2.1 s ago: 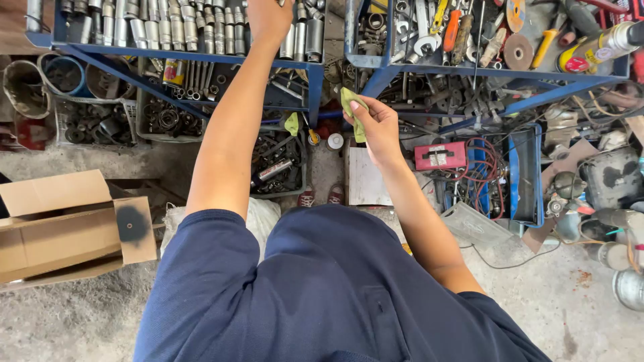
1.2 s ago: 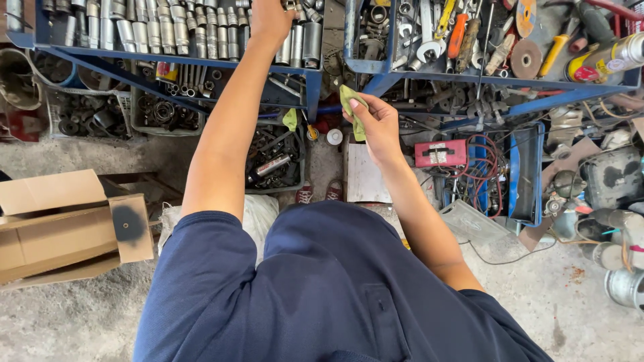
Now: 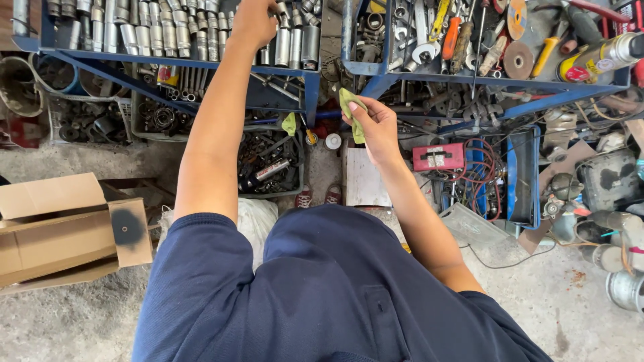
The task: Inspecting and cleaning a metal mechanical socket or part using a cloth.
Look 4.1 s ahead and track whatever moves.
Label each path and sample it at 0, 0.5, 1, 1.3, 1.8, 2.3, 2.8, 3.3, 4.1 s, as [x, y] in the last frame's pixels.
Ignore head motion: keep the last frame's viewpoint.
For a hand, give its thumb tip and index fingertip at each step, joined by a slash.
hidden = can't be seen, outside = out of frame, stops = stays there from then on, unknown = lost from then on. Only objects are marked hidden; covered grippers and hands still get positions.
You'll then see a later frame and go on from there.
small green cloth: [351, 108] [329, 84] [313, 63] [323, 77] [399, 83] [381, 90] [375, 92] [359, 95] [359, 94]
stepped chrome socket: hidden hidden [288, 41] [309, 64] [388, 82] [377, 105] [373, 110] [356, 108] [356, 105]
left hand: [275, 21]/[276, 10] [274, 20]/outside [288, 64]/[283, 38] [307, 81]/[305, 54] [385, 95]/[392, 65] [373, 105]/[377, 84] [371, 120]/[369, 90] [356, 113]/[353, 85] [357, 115]/[355, 87]
right hand: [354, 105]/[349, 98] [330, 79]/[326, 73] [313, 65]/[311, 46] [320, 74]/[317, 50] [395, 102]/[403, 71] [391, 125]/[386, 96] [388, 131]/[385, 93] [376, 140]/[366, 104] [375, 137]/[368, 104]

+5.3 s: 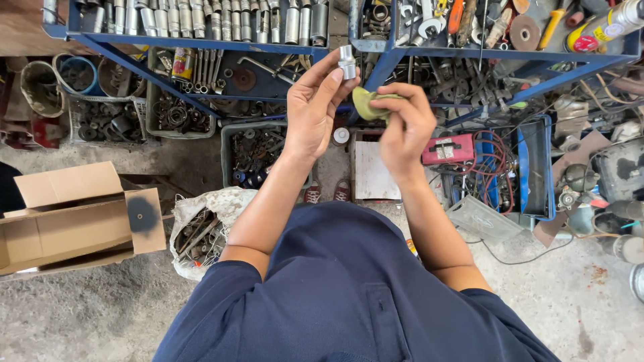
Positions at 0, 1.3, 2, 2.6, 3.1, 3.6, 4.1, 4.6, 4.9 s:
small green cloth: [369, 104] [375, 101] [376, 90] [369, 85] [382, 85] [394, 96] [372, 98] [372, 103] [375, 107]
stepped chrome socket: [347, 63] [363, 76] [364, 74] [359, 75] [361, 75] [367, 80] [360, 75] stops
left hand: [337, 74]/[341, 52] [356, 89]/[359, 69] [352, 82]/[360, 63] [358, 93]/[358, 69] [358, 95]/[358, 70] [359, 97]/[363, 73] [355, 89]/[358, 67] [354, 89]/[362, 68] [350, 83]/[354, 73]
right hand: [394, 105]/[377, 100] [382, 101]/[375, 81] [378, 85]/[383, 78] [372, 79]/[372, 72] [380, 78]/[377, 68] [383, 78]/[378, 69] [373, 95]/[373, 93] [367, 95]/[365, 91] [368, 93]/[367, 90]

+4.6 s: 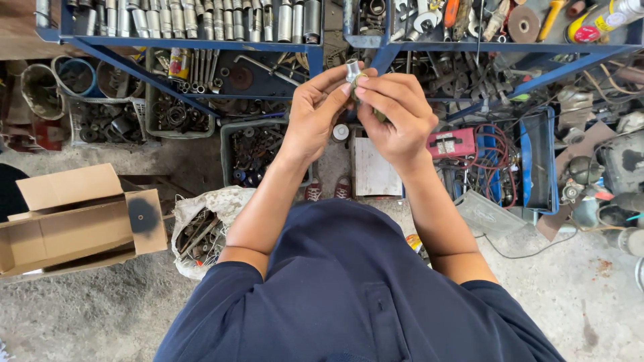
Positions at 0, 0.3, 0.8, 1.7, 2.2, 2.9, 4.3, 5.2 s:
small green cloth: [368, 101] [372, 104] [372, 106] [382, 100] [386, 96] [379, 113] [383, 106] [385, 101]
right hand: [364, 93]/[361, 89] [364, 91]/[363, 87] [364, 95]/[364, 91] [371, 89]/[373, 87] [377, 85]/[378, 81] [365, 98]/[365, 94] [368, 87]/[366, 85] [377, 91]/[380, 86]

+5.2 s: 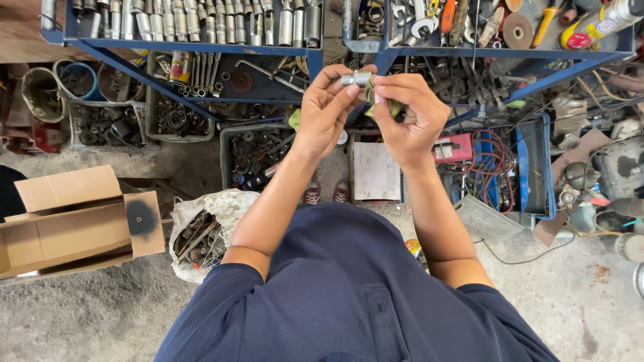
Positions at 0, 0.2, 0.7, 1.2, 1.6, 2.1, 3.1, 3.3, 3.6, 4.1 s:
left hand: [352, 87]/[350, 72] [354, 93]/[353, 75] [357, 91]/[355, 73] [357, 86]/[356, 69] [359, 87]/[354, 67] [361, 95]/[355, 75] [357, 92]/[356, 84] [356, 92]/[355, 83] [354, 93]/[356, 87] [352, 94]/[357, 89]
right hand: [377, 93]/[381, 88] [381, 81]/[385, 77] [381, 83]/[384, 77] [380, 92]/[384, 88] [378, 90]/[378, 85] [388, 84]/[388, 75] [376, 91]/[385, 92] [384, 85]/[393, 81] [380, 94]/[389, 92] [385, 87]/[394, 83]

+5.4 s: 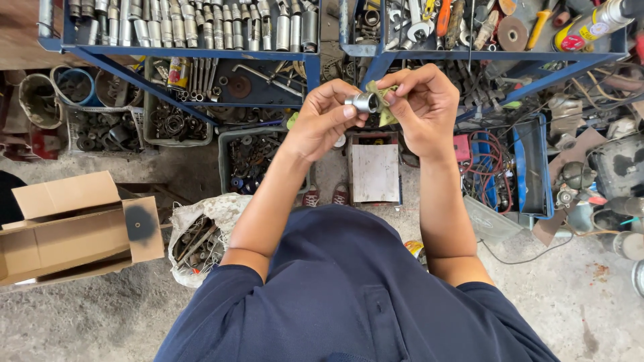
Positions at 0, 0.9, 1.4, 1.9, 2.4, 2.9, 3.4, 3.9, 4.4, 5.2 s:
small green cloth: [383, 102] [371, 85] [375, 70] [372, 66] [367, 68] [381, 59] [381, 61] [377, 60] [375, 61] [374, 80]
stepped chrome socket: [363, 103] [353, 55] [354, 50] [352, 42] [349, 43] [358, 50] [363, 49] [360, 47] [358, 53] [349, 78]
left hand: [350, 107]/[351, 94] [346, 65]/[348, 51] [347, 56]/[348, 41] [348, 50]/[348, 34] [342, 52]/[344, 37] [350, 56]/[354, 41] [357, 60]/[357, 40] [353, 59]/[356, 41] [341, 56]/[359, 58] [344, 62]/[354, 81]
right hand: [388, 92]/[402, 90] [361, 76]/[363, 65] [366, 59]/[368, 52] [359, 53]/[363, 47] [353, 57]/[358, 50] [368, 46]/[372, 42] [375, 44]/[381, 41] [368, 51]/[374, 48] [372, 48]/[377, 44] [364, 69]/[368, 63]

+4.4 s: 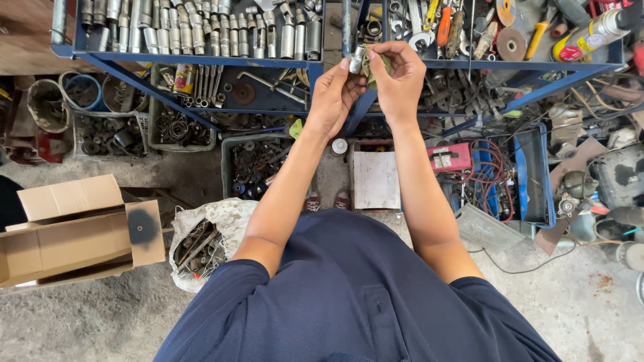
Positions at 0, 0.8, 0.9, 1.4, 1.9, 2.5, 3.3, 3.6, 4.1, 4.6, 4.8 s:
small green cloth: [374, 66] [373, 85] [369, 85] [361, 93] [357, 91] [347, 93] [346, 94] [346, 81] [386, 51] [370, 137] [374, 137]
stepped chrome socket: [357, 59] [349, 83] [347, 83] [300, 28] outside hidden hidden hidden hidden hidden hidden
short wide chrome socket: hidden hidden hidden hidden hidden hidden hidden hidden [350, 29] [359, 141] [361, 140]
left hand: [341, 62]/[358, 64] [343, 68]/[354, 86] [344, 68]/[354, 87] [301, 27]/[303, 26] [274, 0]/outside [278, 1]/outside [266, 18]/outside [284, 7]/outside [349, 50]/[345, 15] [357, 157]/[358, 125] [357, 155]/[358, 122]
right hand: [371, 54]/[376, 50] [363, 74]/[367, 68] [359, 78]/[366, 74] [353, 88]/[359, 85] [350, 87]/[354, 83] [340, 88]/[343, 85] [338, 90]/[342, 86] [345, 68]/[348, 64] [392, 57]/[400, 37] [377, 147]/[382, 136] [375, 148]/[380, 137]

